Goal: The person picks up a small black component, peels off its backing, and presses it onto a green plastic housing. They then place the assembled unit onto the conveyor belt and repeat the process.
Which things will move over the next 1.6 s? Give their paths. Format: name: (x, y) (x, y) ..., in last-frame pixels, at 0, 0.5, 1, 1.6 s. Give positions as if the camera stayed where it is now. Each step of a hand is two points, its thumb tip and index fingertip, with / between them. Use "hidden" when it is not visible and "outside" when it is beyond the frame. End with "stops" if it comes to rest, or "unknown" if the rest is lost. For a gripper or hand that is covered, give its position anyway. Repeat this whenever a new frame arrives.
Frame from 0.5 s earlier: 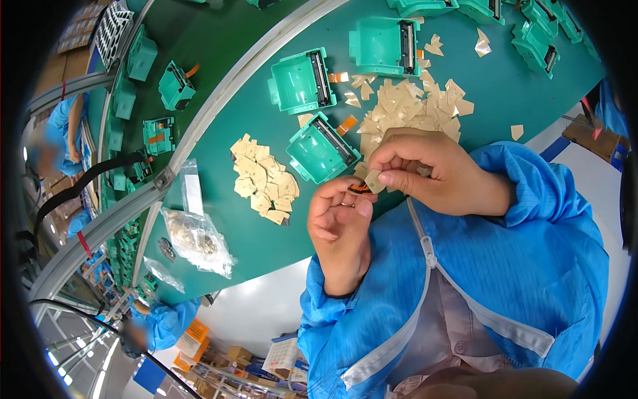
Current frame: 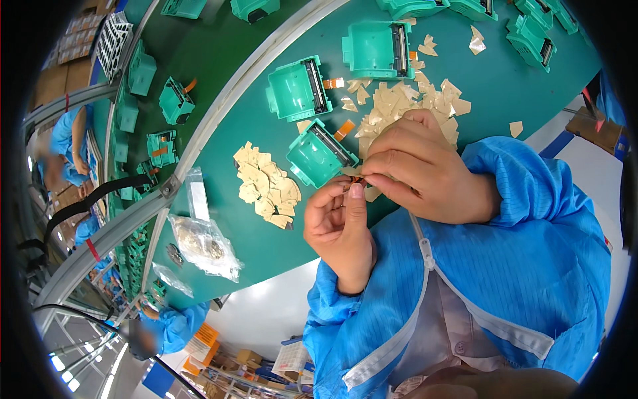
small black component: (357, 181) (359, 179) (367, 208) (387, 169)
left hand: (355, 191)/(342, 182) (361, 189)/(351, 184) (345, 213)/(339, 206) (271, 133)/(280, 113)
right hand: (377, 185)/(375, 172) (372, 178)/(371, 170) (400, 166)/(390, 156) (391, 168)/(396, 158)

